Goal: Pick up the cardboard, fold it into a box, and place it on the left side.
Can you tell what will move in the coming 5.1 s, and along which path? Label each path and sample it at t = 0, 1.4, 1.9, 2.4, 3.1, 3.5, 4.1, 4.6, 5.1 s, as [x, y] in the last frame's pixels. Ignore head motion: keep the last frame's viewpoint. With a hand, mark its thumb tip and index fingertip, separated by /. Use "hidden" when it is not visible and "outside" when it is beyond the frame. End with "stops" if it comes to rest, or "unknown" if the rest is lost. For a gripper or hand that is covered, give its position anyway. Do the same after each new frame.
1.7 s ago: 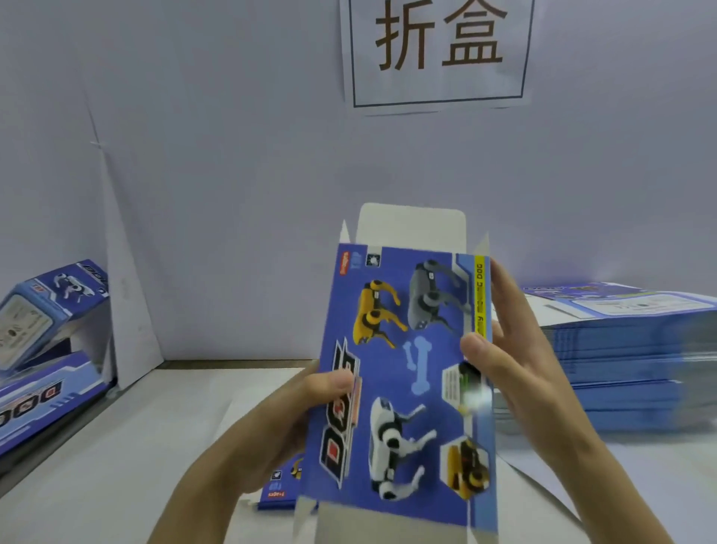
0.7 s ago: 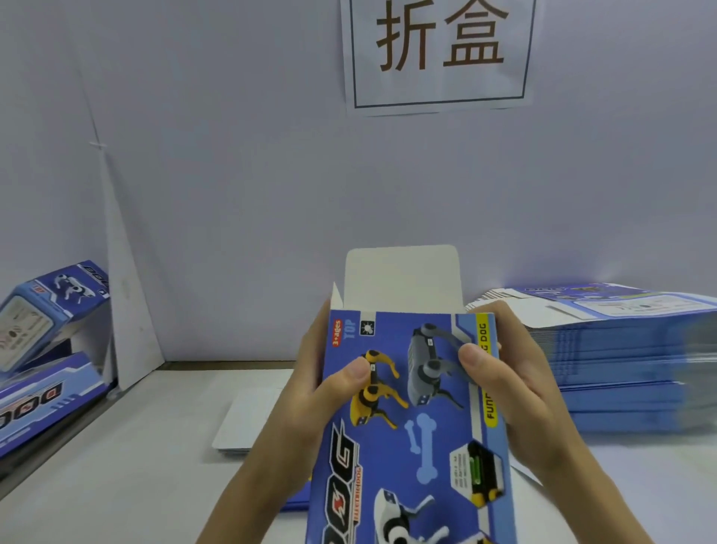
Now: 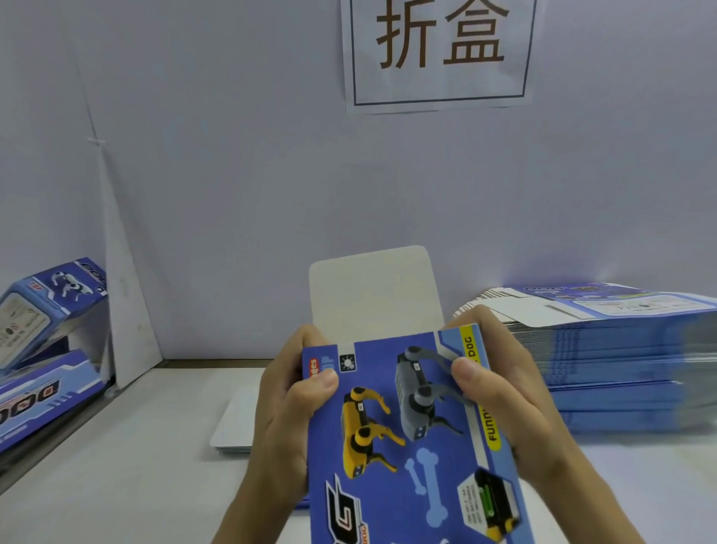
blue robot dog toy box: [409, 454] hidden [366, 346] [368, 355] [367, 362] [347, 363] [347, 362] [343, 363] [342, 352]

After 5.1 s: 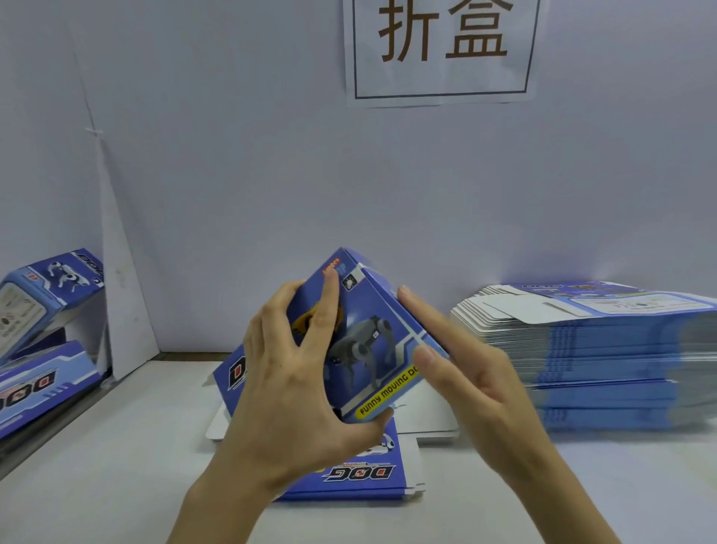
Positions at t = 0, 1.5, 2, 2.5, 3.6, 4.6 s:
blue robot dog toy box: [338, 345] [394, 300] [370, 390] [384, 434] [388, 390] [338, 384]
left hand: [389, 412]/[332, 269] [364, 336]/[250, 294] [370, 407]/[336, 322] [303, 348]/[321, 353] [436, 455]/[342, 299] [384, 441]/[371, 288]
right hand: [409, 350]/[394, 294] [402, 363]/[516, 258] [466, 312]/[440, 320] [457, 349]/[445, 341] [466, 314]/[480, 292] [479, 317]/[454, 292]

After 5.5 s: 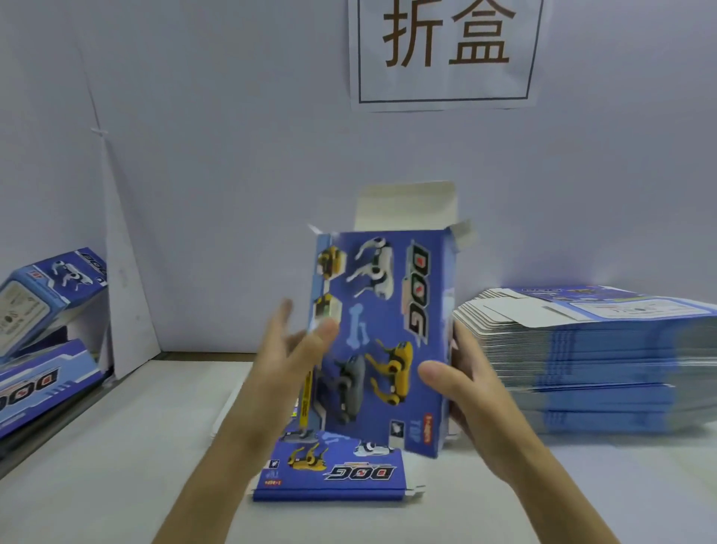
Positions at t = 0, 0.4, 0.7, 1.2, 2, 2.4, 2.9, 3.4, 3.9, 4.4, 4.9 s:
blue robot dog toy box: [381, 337] [385, 326] [382, 324] outside hidden hidden hidden hidden hidden hidden hidden
blue robot dog toy box: [333, 454] [333, 454] [333, 454] [333, 454] [328, 436] [367, 325] [387, 344] [377, 359] [384, 355] [386, 347] [391, 356]
left hand: [357, 332]/[318, 295] [349, 341]/[359, 360] [335, 376]/[346, 362] [122, 222]/[104, 235] [350, 421]/[358, 404] [280, 306]/[287, 278] [361, 338]/[296, 269] [393, 369]/[389, 337] [345, 338]/[341, 328] [331, 343]/[335, 322] [331, 343]/[337, 328]
right hand: [409, 389]/[411, 312] [423, 369]/[417, 317] [429, 343]/[412, 314] [422, 344]/[415, 315] [413, 371]/[410, 339] [431, 340]/[434, 304] [447, 334]/[450, 311] [391, 348]/[404, 292] [436, 370]/[437, 334] [453, 346]/[442, 319] [452, 353]/[440, 326]

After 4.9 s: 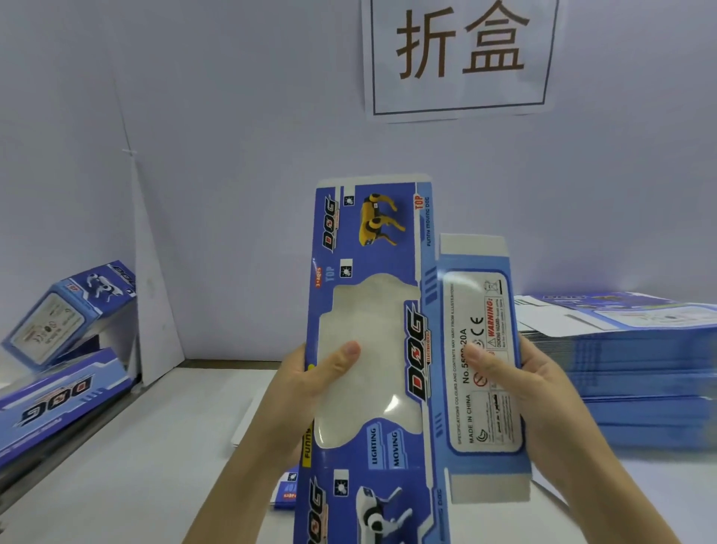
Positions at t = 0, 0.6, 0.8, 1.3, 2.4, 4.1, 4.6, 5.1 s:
blue robot dog toy box: [409, 370] [408, 346] [387, 382] [404, 424] [431, 448] [391, 358] [396, 352] [401, 347]
left hand: [349, 355]/[355, 338] [401, 405]/[357, 304] [373, 382]/[359, 319] [374, 384]/[393, 368] [389, 369]/[370, 280] [419, 423]/[365, 272] unknown
right hand: [471, 365]/[458, 336] [452, 352]/[456, 419] [465, 336]/[467, 285] [456, 375]/[469, 285] [493, 347]/[505, 368] [562, 298]/[660, 277] unknown

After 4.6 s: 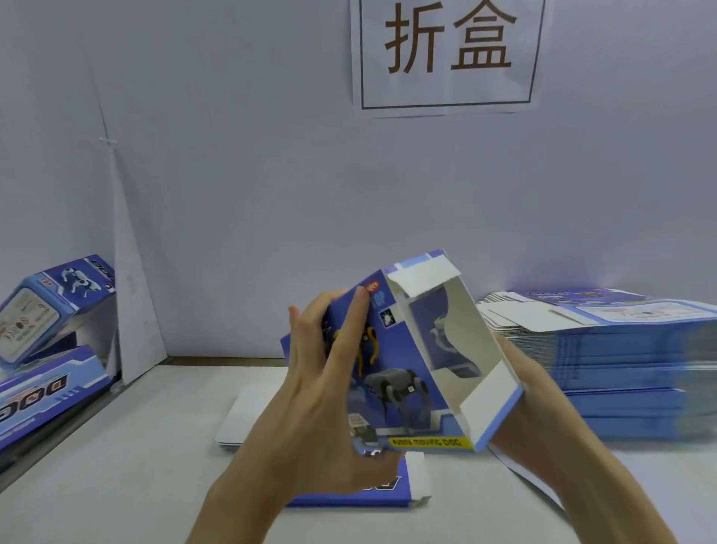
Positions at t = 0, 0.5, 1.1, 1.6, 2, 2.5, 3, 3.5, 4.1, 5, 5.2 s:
blue robot dog toy box: [384, 346] [388, 341] [362, 361] [344, 363] [356, 367] [358, 365] [353, 363] [358, 371] [350, 369] [403, 400] [404, 422]

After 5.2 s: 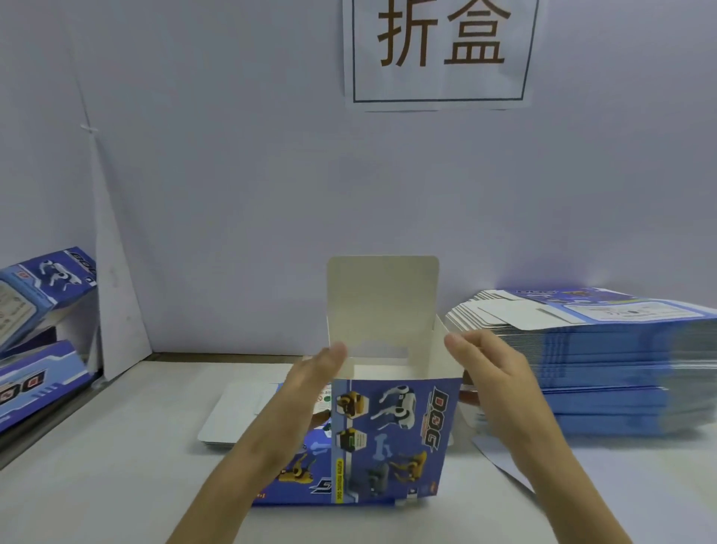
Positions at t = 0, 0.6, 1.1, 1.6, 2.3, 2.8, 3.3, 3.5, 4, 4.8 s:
blue robot dog toy box: [390, 421] [391, 424] [387, 422] [384, 420] [381, 402] [377, 391] [361, 409] [364, 398] [354, 396] [120, 238]
left hand: [353, 341]/[351, 333] [325, 337]/[328, 363] [313, 343]/[322, 314] [399, 386]/[319, 317] [410, 468]/[350, 315] [398, 449]/[351, 297] [405, 468]/[376, 315] [409, 471]/[397, 321] [395, 391]/[274, 289] [43, 251]/[98, 259]
right hand: [443, 333]/[437, 351] [451, 335]/[446, 366] [452, 341]/[427, 334] [432, 355]/[410, 365] [496, 311]/[473, 310] [414, 363]/[409, 375] [511, 313]/[486, 308] [498, 323]/[475, 302] [406, 444]/[416, 334] [381, 374]/[371, 346]

